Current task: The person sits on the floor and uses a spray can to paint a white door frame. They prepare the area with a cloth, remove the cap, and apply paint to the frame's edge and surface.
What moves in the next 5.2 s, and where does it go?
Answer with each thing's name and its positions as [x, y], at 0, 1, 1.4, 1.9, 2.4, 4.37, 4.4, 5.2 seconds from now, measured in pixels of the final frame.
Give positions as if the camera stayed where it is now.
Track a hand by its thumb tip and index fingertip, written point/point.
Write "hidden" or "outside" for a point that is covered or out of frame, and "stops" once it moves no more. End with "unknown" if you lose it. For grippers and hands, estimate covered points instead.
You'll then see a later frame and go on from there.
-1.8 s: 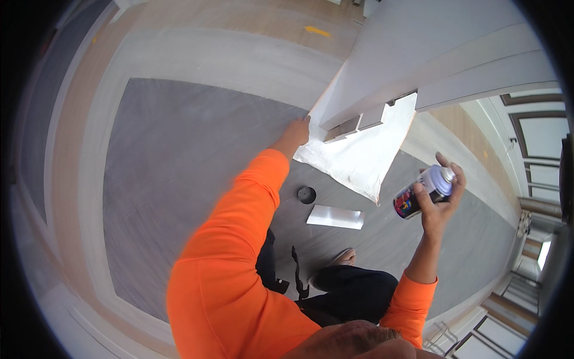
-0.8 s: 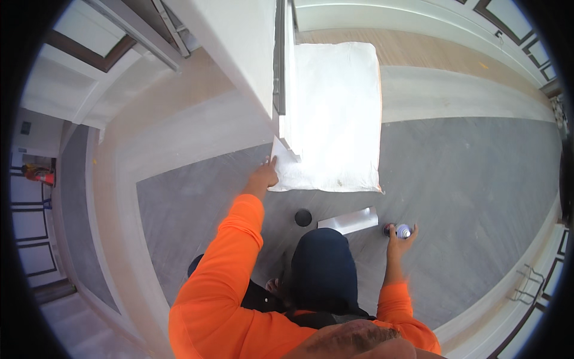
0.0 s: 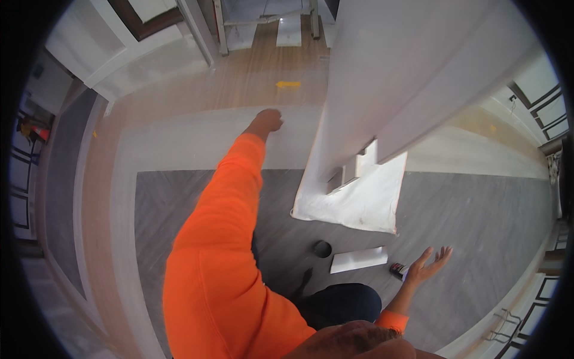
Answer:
white drop cloth: [357, 196] [317, 201] [320, 201] [319, 201] [321, 199] [301, 185] stops
left hand: [281, 122]/[276, 119] [333, 112]/[327, 112] [331, 117]/[326, 117] [333, 116]/[330, 116] [328, 118]/[324, 120] [298, 154]/[301, 143] [298, 159]/[302, 146] [303, 136]/[301, 140]
right hand: [431, 249]/[450, 248] [363, 324]/[379, 330] [374, 299]/[391, 301] [385, 311]/[396, 314] [390, 300]/[403, 301] [392, 250]/[403, 245] [391, 248]/[401, 242] [394, 262]/[403, 257]

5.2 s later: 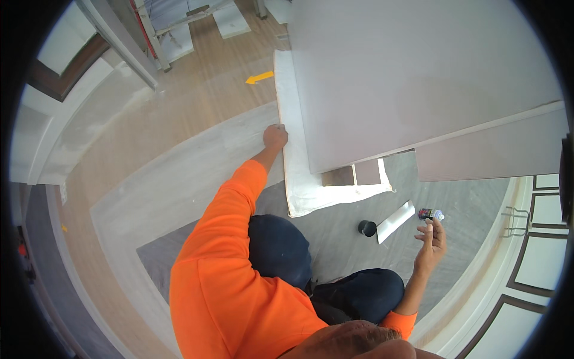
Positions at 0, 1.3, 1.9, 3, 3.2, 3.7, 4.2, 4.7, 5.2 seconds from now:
white drop cloth: [303, 175] [293, 175] [317, 129] [286, 137] [285, 141] [284, 140] [292, 137] stops
left hand: [283, 125]/[281, 130] [273, 125]/[270, 130] [250, 124]/[245, 125] [200, 141]/[195, 133] [190, 157]/[183, 149] [199, 173]/[184, 169] unknown
right hand: [430, 226]/[434, 217] [380, 199]/[382, 165] [328, 211]/[324, 159] [336, 189]/[335, 162] [339, 178]/[338, 153] [363, 169]/[366, 152] [427, 207]/[429, 203] [404, 209]/[417, 199] [415, 208]/[421, 204]

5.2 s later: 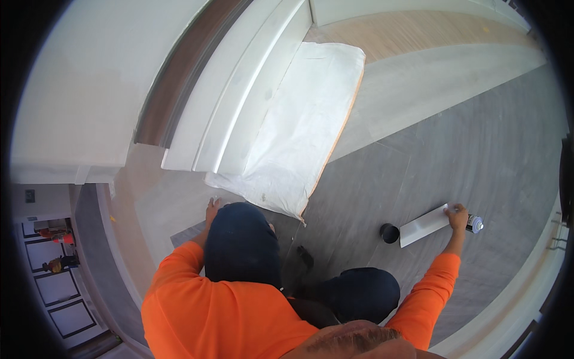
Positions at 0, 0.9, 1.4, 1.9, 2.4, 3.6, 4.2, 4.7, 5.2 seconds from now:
spray paint can: [472, 223] [472, 223] [472, 223] [472, 223] [472, 223] [472, 223] [472, 223] [482, 233] [408, 95]
shiny metal sheet: [424, 225] [356, 21] [314, 46] [308, 45] [313, 45] [307, 42] stops
right hand: [447, 210]/[455, 207] [407, 32]/[409, 32] [325, 59]/[331, 59] [313, 63]/[322, 60] [311, 65]/[322, 63] [330, 58]/[341, 58] [459, 205]/[461, 211] [484, 222]/[491, 231] [406, 85]/[426, 78]

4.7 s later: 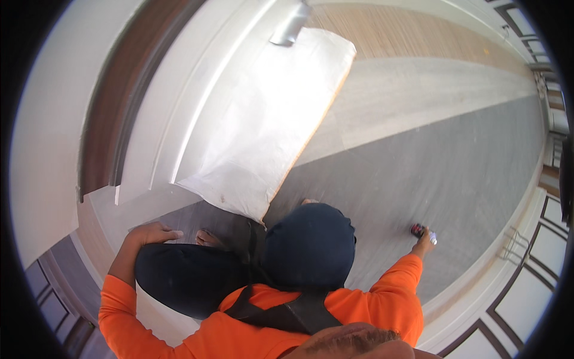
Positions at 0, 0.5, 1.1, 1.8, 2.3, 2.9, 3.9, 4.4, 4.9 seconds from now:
spray paint can: [423, 233] [385, 122] [312, 53] [314, 32] outside [315, 40] [307, 28] [317, 3] outside
left hand: [180, 235]/[172, 236] [185, 235]/[179, 238] [161, 223]/[163, 231] [160, 241]/[158, 237] [120, 224]/[114, 222] [135, 232]/[133, 231] [138, 245]/[137, 243] stops
right hand: [426, 225]/[431, 232] [387, 110]/[408, 104] [314, 33]/[345, 25] [308, 28]/[314, 8] outside [301, 32]/[322, 17] [300, 21]/[316, 8] outside outside

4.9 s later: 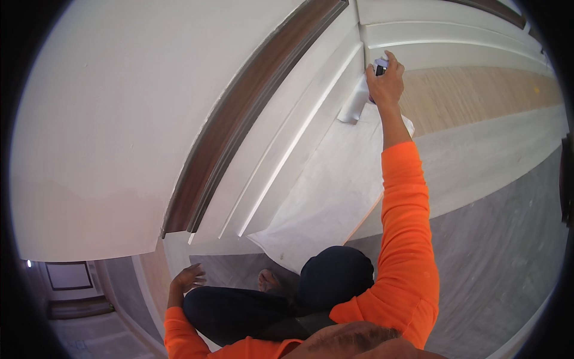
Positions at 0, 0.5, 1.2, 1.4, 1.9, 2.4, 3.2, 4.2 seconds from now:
spray paint can: [378, 79] [382, 104] [382, 93] [382, 75] [385, 79] [352, 122] [405, 124] [381, 83]
right hand: [371, 66]/[387, 51] [377, 96]/[390, 81] [376, 83]/[390, 68] [375, 64]/[391, 49] [378, 61]/[400, 49] [356, 93]/[371, 72] [405, 112]/[410, 112] [371, 68]/[390, 53]

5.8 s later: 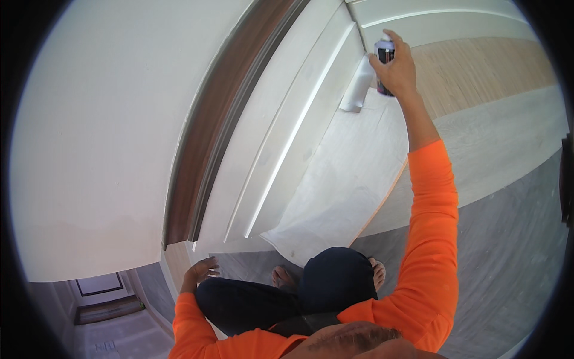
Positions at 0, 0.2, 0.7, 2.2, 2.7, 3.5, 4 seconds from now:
spray paint can: [386, 66] [361, 108] [367, 90] [359, 126] [367, 86] [351, 134] [386, 78]
right hand: [373, 55]/[386, 31] [351, 107]/[354, 80] [353, 84]/[364, 58] [346, 125]/[355, 99] [355, 77]/[369, 54] [341, 132]/[344, 107] [376, 66]/[392, 45]

